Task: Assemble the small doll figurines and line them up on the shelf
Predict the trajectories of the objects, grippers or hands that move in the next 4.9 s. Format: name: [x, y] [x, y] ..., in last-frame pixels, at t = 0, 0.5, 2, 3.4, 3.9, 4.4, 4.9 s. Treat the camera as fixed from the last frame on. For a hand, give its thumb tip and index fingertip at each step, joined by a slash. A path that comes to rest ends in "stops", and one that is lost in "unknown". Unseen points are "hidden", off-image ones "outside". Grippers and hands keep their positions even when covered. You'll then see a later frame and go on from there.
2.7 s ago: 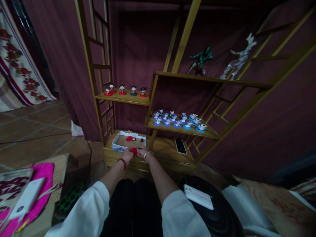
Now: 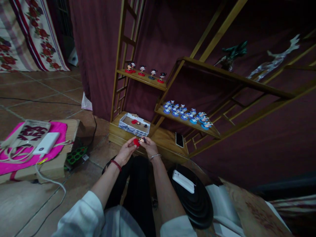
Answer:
right hand: [140, 142]/[141, 137] [138, 142]/[140, 137] [139, 143]/[137, 139] [138, 142]/[139, 143] [139, 142]/[139, 143] [139, 143]/[137, 141] [139, 144]/[135, 140]

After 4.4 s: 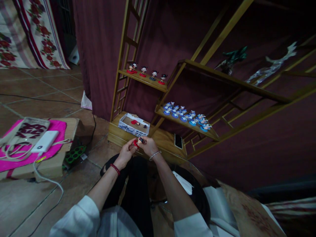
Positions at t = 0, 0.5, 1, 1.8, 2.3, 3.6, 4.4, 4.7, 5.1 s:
small black-haired doll figurine: [140, 141] [139, 141] [139, 140] [139, 138] [138, 133] [141, 114] [141, 100] [142, 95] [143, 88]
round red figurine base: [136, 143] [135, 143] [135, 143] [135, 140] [134, 135] [138, 116] [139, 102] [139, 98] [141, 90]
left hand: [138, 148]/[138, 139] [138, 147]/[138, 139] [138, 147]/[137, 139] [137, 144]/[137, 136] [137, 139]/[136, 131] [139, 117]/[138, 115] [140, 102]/[136, 101] [139, 97]/[137, 96] [140, 91]/[138, 89]
right hand: [139, 143]/[137, 142] [139, 144]/[135, 140] [138, 143]/[136, 140] [138, 141]/[137, 132] [136, 140]/[137, 132] [137, 120]/[139, 114] [139, 107]/[140, 102] [139, 101]/[141, 97] [140, 94]/[142, 89]

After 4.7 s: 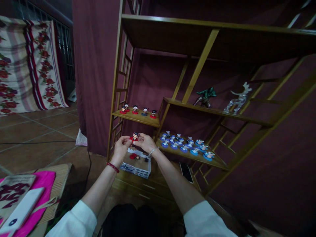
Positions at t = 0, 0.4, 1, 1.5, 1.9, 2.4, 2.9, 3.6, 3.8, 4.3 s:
small black-haired doll figurine: [135, 136] [135, 129] [137, 117] [136, 112] stops
round red figurine base: [133, 140] [133, 132] [135, 120] [135, 115] stops
left hand: [133, 140]/[130, 138] [132, 133]/[130, 131] [131, 126]/[132, 119] [131, 122]/[133, 115] [132, 122]/[133, 115] [132, 123]/[133, 116] [134, 121]/[133, 115] [135, 121]/[133, 115] stops
right hand: [133, 143]/[134, 137] [133, 136]/[135, 130] [134, 123]/[136, 118] [134, 118]/[136, 114] stops

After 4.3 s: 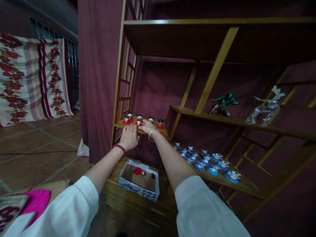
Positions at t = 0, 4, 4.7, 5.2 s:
left hand: [139, 136]/[137, 126] [129, 133]/[129, 124] [125, 138]/[129, 128] [124, 137]/[130, 127]

